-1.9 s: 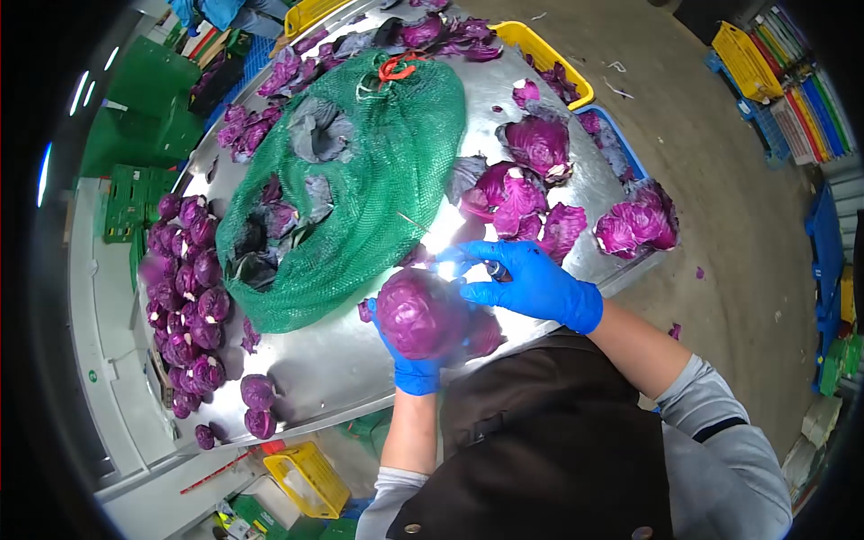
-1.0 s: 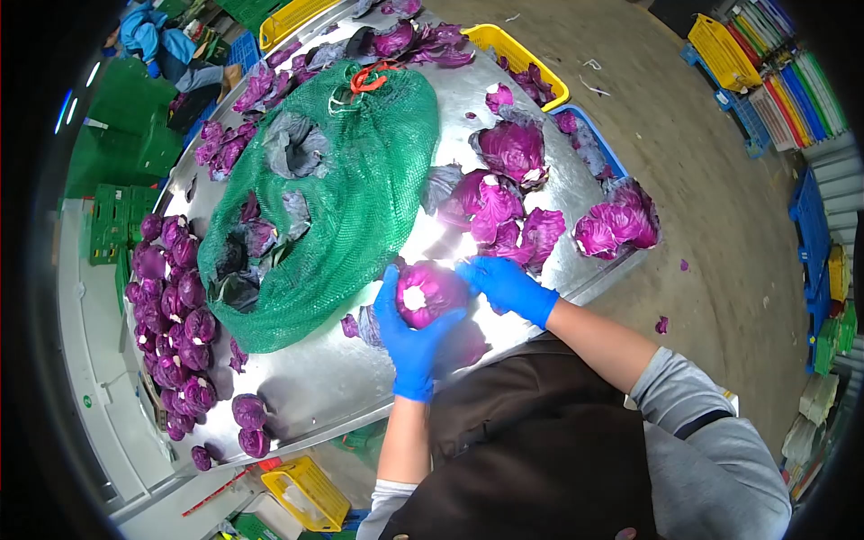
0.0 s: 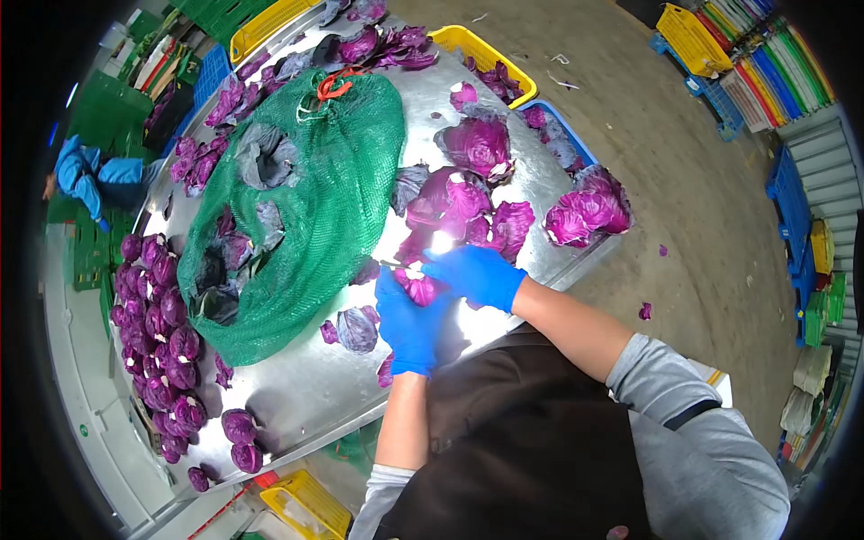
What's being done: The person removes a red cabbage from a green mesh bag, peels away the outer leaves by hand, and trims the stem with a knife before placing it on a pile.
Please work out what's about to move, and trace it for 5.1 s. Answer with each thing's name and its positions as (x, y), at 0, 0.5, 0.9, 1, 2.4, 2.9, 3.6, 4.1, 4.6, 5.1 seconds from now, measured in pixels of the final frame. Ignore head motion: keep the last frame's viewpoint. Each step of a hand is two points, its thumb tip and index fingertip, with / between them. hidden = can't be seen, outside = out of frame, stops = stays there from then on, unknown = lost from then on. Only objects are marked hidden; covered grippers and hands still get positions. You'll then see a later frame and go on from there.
red cabbage: (420, 283) (421, 285) (425, 284) (434, 293) (369, 301) (382, 314) (232, 394) (165, 406) (178, 369) (178, 369)
knife: (412, 266) (420, 284) (427, 268) (427, 263) (435, 201) (381, 235) (436, 256) (452, 263) stops
left hand: (453, 294)/(383, 268) (454, 298)/(399, 273) (461, 299)/(407, 277) (463, 312)/(402, 283) (325, 311)/(357, 274) (428, 314)/(405, 279) (210, 424)/(216, 379) (156, 425)/(152, 406) (153, 295)/(164, 282) (209, 264)/(194, 249)
right hand: (432, 284)/(423, 260) (443, 296)/(435, 264) (440, 275)/(440, 264) (439, 262)/(448, 249) (452, 240)/(450, 200) (411, 304)/(402, 273) (442, 275)/(451, 279) (458, 268)/(465, 277) (452, 267)/(459, 277) (453, 267)/(459, 274)

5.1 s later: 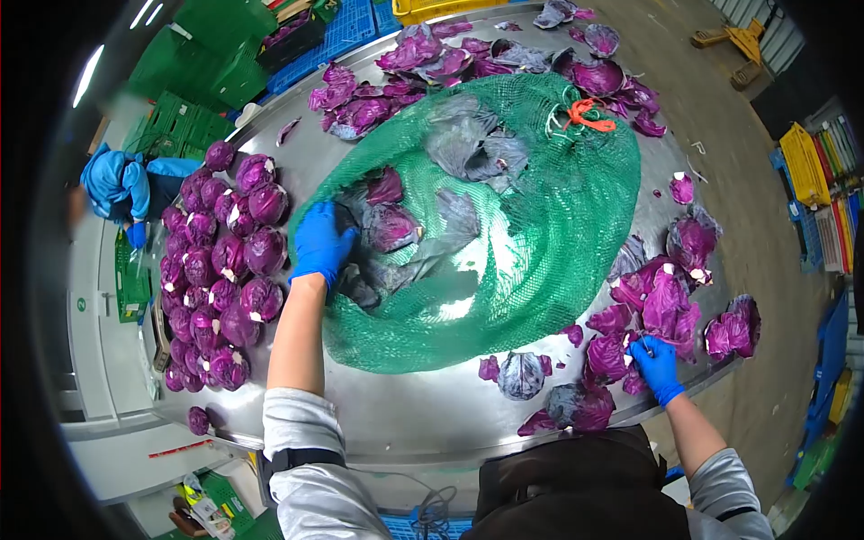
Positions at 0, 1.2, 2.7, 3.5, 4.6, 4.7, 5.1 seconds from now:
red cabbage: hidden (432, 218) (670, 339) (671, 335) (658, 341) (650, 343) (674, 367)
knife: (636, 337) (640, 343) (694, 341) (672, 336) (691, 328) (711, 301) (689, 343)
green mesh bag: (470, 227) (484, 212) (523, 218) stops
cut cabbage stem end: hidden hidden hidden hidden hidden (740, 285) (777, 294)
grey-green cabbage leaf: hidden hidden hidden hidden (681, 317) (686, 315) (721, 300)
left hand: (359, 233)/(339, 204) (368, 214)/(359, 200) (674, 363)/(650, 302) (670, 366)/(656, 303) (669, 369)/(643, 314) (653, 375)/(636, 319) (672, 394)/(660, 335)
right hand: (633, 346)/(633, 353) (633, 350)/(635, 354) (690, 349)/(695, 332) (673, 354)/(671, 353) (687, 343)/(692, 313) (703, 317)/(705, 294) (691, 365)/(680, 332)

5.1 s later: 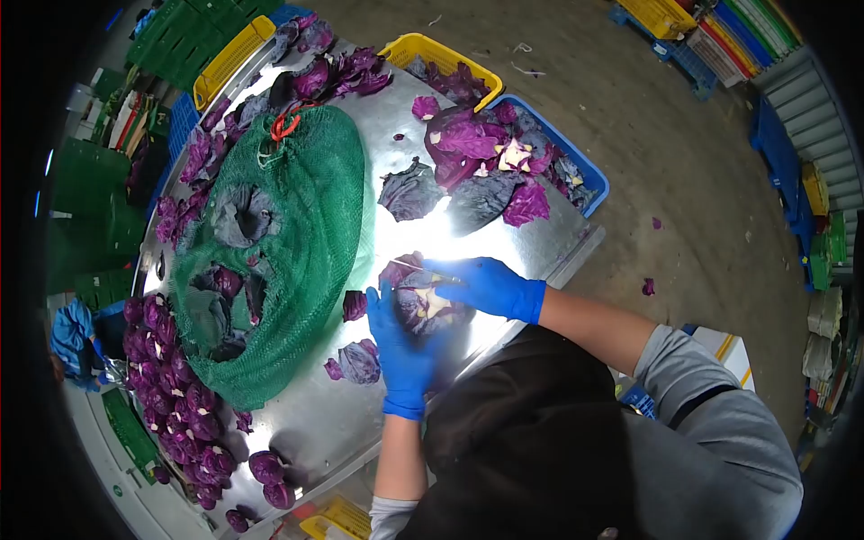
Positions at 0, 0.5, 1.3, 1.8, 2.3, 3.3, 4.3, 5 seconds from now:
red cabbage: (432, 302) (440, 314) (472, 298) (449, 285) (460, 290) (454, 293) (456, 276) (469, 307)
knife: (429, 273) (422, 277) (456, 216) (466, 220) (477, 224) (446, 283) (447, 253) (516, 189)
left hand: (460, 328)/(398, 281) (469, 340)/(408, 287) (485, 331)/(446, 267) (423, 313)/(389, 279) (478, 315)/(418, 273) (477, 312)/(421, 277) (494, 276)/(435, 243) (491, 333)/(428, 287)
right hand: (438, 295)/(417, 266) (439, 299)/(421, 272) (456, 237)/(454, 223) (456, 282)/(441, 246) (477, 255)/(475, 243) (461, 301)/(452, 251) (469, 270)/(458, 244) (505, 201)/(502, 203)

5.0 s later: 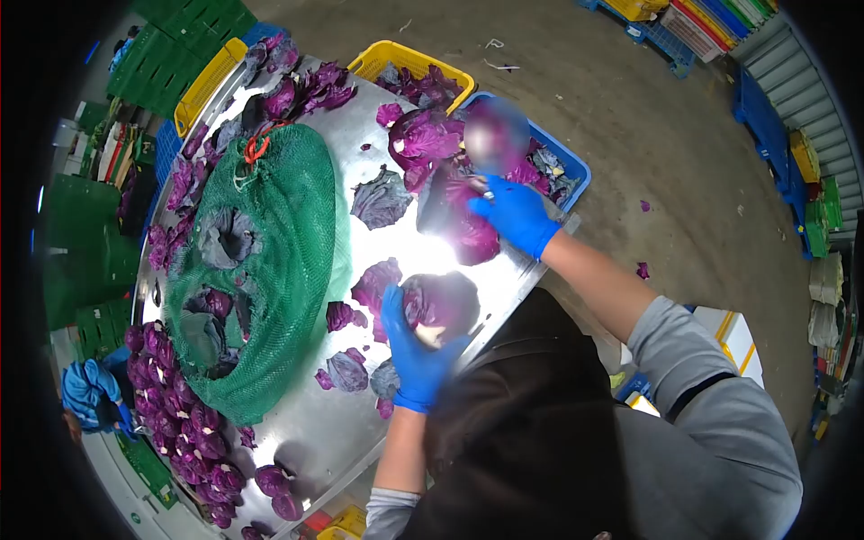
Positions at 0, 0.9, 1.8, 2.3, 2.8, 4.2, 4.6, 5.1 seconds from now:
red cabbage: (439, 308) (450, 283) (439, 291) (437, 287) (428, 281) (447, 303) (449, 307) (430, 305)
knife: (478, 186) (455, 223) (440, 228) (433, 231) (405, 261) (414, 298) (432, 261) (409, 275)
left hand: (463, 333)/(396, 292) (476, 308)/(408, 272) (453, 323)/(401, 266) (467, 298)/(394, 269) (463, 292)/(383, 259) (479, 325)/(412, 283) (473, 333)/(412, 280) (430, 310)/(399, 285)
right hand: (467, 199)/(466, 202) (454, 242)/(448, 232) (455, 246)/(448, 218) (441, 250)/(445, 238) (432, 285)/(419, 249) (454, 307)/(425, 269) (431, 260)/(422, 231) (430, 265)/(423, 258)

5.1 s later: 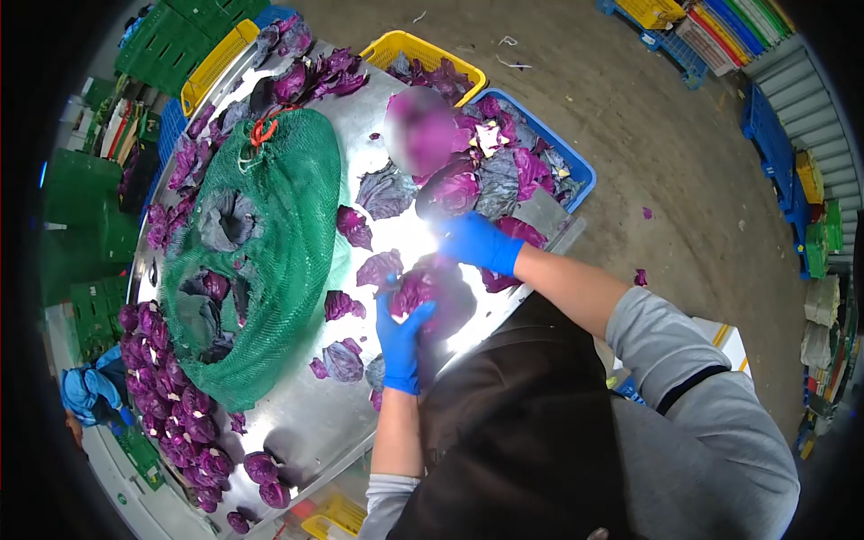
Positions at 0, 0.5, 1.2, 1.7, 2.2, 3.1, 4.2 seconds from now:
red cabbage: (432, 300) (410, 305) (394, 293) (392, 299) (380, 309) (365, 306) (368, 327)
knife: (414, 268) (391, 280) (423, 258) (445, 243) (447, 188) (361, 283) (434, 237)
left hand: (432, 306)/(401, 278) (382, 297)/(391, 280) (352, 305)/(390, 279) (347, 306)/(380, 275) (334, 321)/(360, 286) (319, 330)/(346, 288) (324, 350)/(337, 305)
right hand: (434, 259)/(427, 252) (421, 310)/(407, 264) (414, 301)/(401, 238) (441, 263)/(428, 234) (454, 227)/(453, 198) (392, 319)/(386, 242) (432, 245)/(442, 235)

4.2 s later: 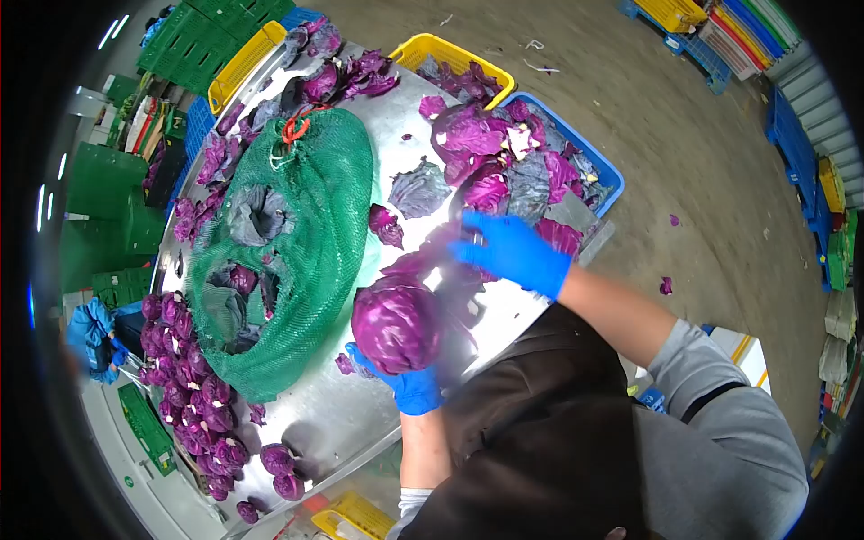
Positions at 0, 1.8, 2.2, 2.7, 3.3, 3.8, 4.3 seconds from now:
red cabbage: (397, 324) (389, 324) (381, 330) (376, 329) (425, 303) (433, 295) (434, 315)
knife: (466, 236) (456, 256) (433, 293) (419, 255) (447, 272) (421, 290) (431, 244)
left hand: (352, 344)/(367, 300) (368, 328)/(385, 295) (342, 363)/(354, 319) (356, 369)/(352, 331) (454, 315)/(383, 295) (470, 302)/(400, 283) (464, 329)/(393, 307)
right hand: (465, 244)/(474, 235) (446, 275)/(431, 248) (416, 321)/(409, 295) (432, 312)/(430, 299) (442, 298)/(434, 263) (449, 301)/(440, 267) (449, 265)/(460, 252)

